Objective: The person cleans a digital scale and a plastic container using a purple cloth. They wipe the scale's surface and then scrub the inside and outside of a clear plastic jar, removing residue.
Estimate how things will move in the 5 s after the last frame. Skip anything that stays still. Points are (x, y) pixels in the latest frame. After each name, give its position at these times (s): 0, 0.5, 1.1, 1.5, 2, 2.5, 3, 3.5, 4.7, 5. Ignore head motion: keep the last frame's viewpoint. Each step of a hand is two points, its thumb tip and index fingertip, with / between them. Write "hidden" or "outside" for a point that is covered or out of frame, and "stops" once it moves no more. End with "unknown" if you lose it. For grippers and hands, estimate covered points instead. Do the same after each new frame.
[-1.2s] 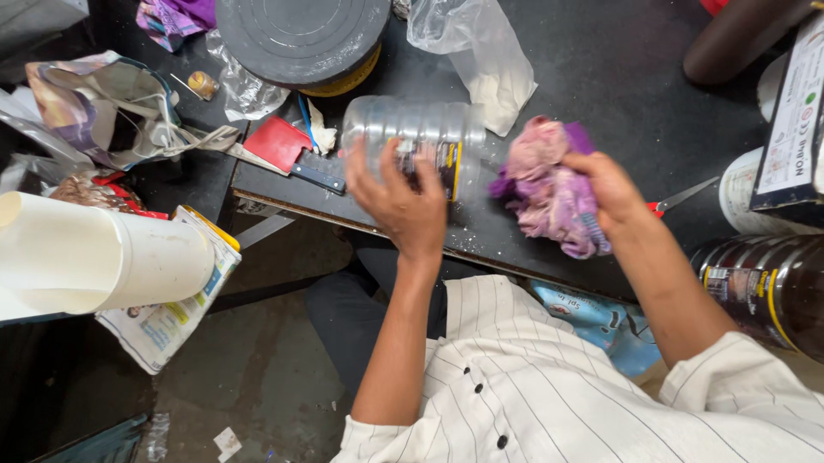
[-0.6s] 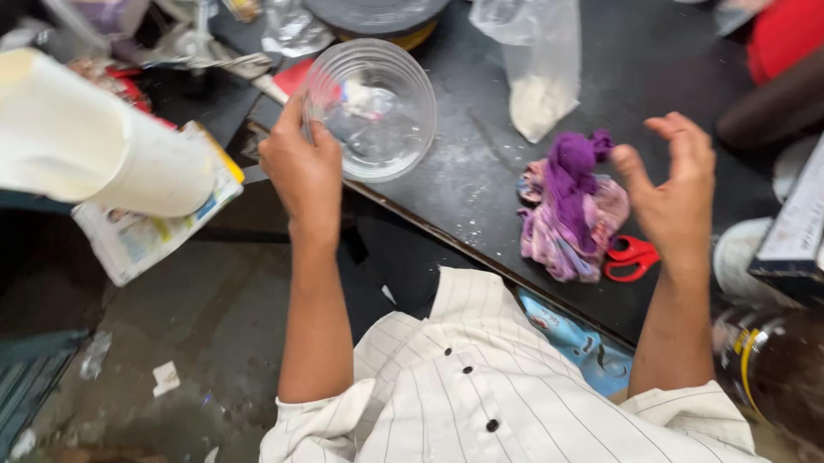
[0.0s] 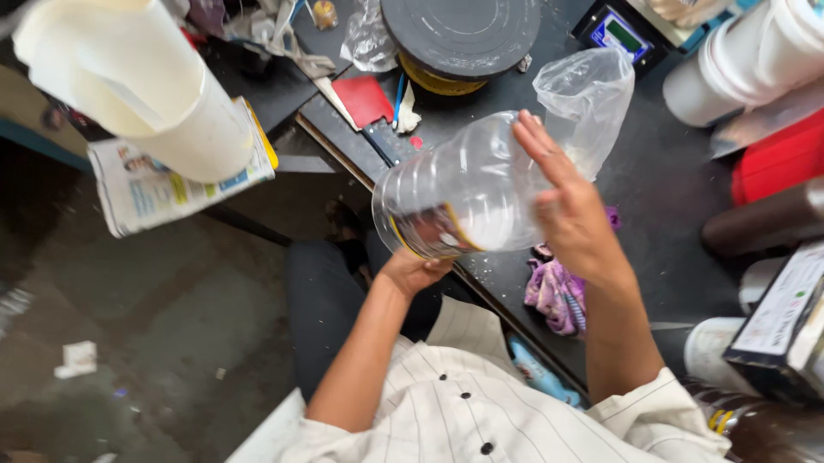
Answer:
clear plastic jar with brown label: (461, 186) (457, 196) (454, 208) (449, 177) (455, 174) (469, 175) (626, 109) (726, 170) (713, 168) (713, 168)
purple and pink patterned cloth: (558, 288) (558, 288) (558, 288) (558, 288) (558, 288) (558, 288) (558, 288) (558, 288) (606, 264) (670, 255)
clear plastic bag of white powder: (586, 105) (586, 105) (586, 105) (586, 105) (666, 63) (486, 161) (673, 91) (790, 149) (768, 161) (768, 161)
left hand: (440, 227)/(446, 220) (451, 243)/(472, 241) (443, 255)/(461, 240) (394, 223)/(392, 192) (425, 199)/(402, 179) (442, 195)/(421, 170) (431, 208)/(422, 191) (422, 211)/(416, 199) (457, 205)/(453, 199) (434, 216)/(430, 211)
right hand: (553, 183)/(547, 115) (584, 193)/(570, 116) (532, 197)/(525, 160) (618, 139)/(684, 102) (693, 73)/(680, 45) (498, 218)/(537, 134) (633, 166)/(667, 157) (745, 174)/(782, 172) (598, 261)/(623, 207) (698, 246)/(738, 226)

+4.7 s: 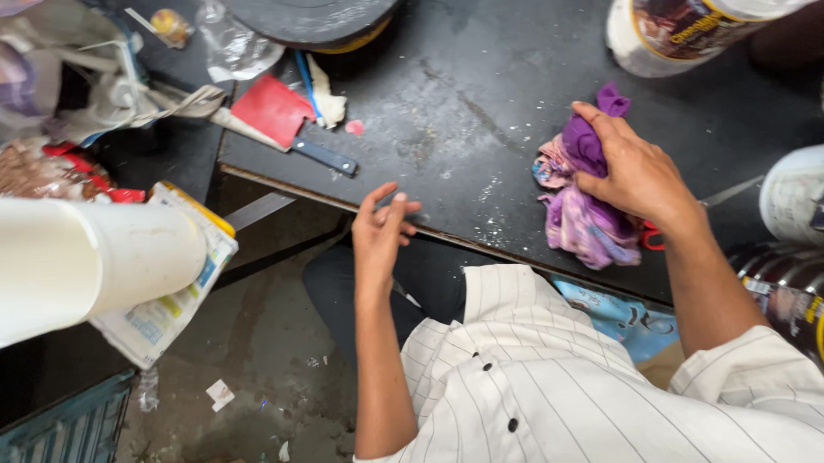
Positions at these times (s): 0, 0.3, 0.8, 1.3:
purple and pink patterned cloth: (587, 186) (657, 152) (403, 122) (615, 107)
left hand: (399, 198)/(395, 186) (384, 217)/(380, 207) (332, 283)/(328, 265) (302, 336)/(303, 322)
right hand: (578, 182)/(585, 106) (691, 119)/(736, 75) (411, 137)/(398, 102) (677, 100)/(720, 64)

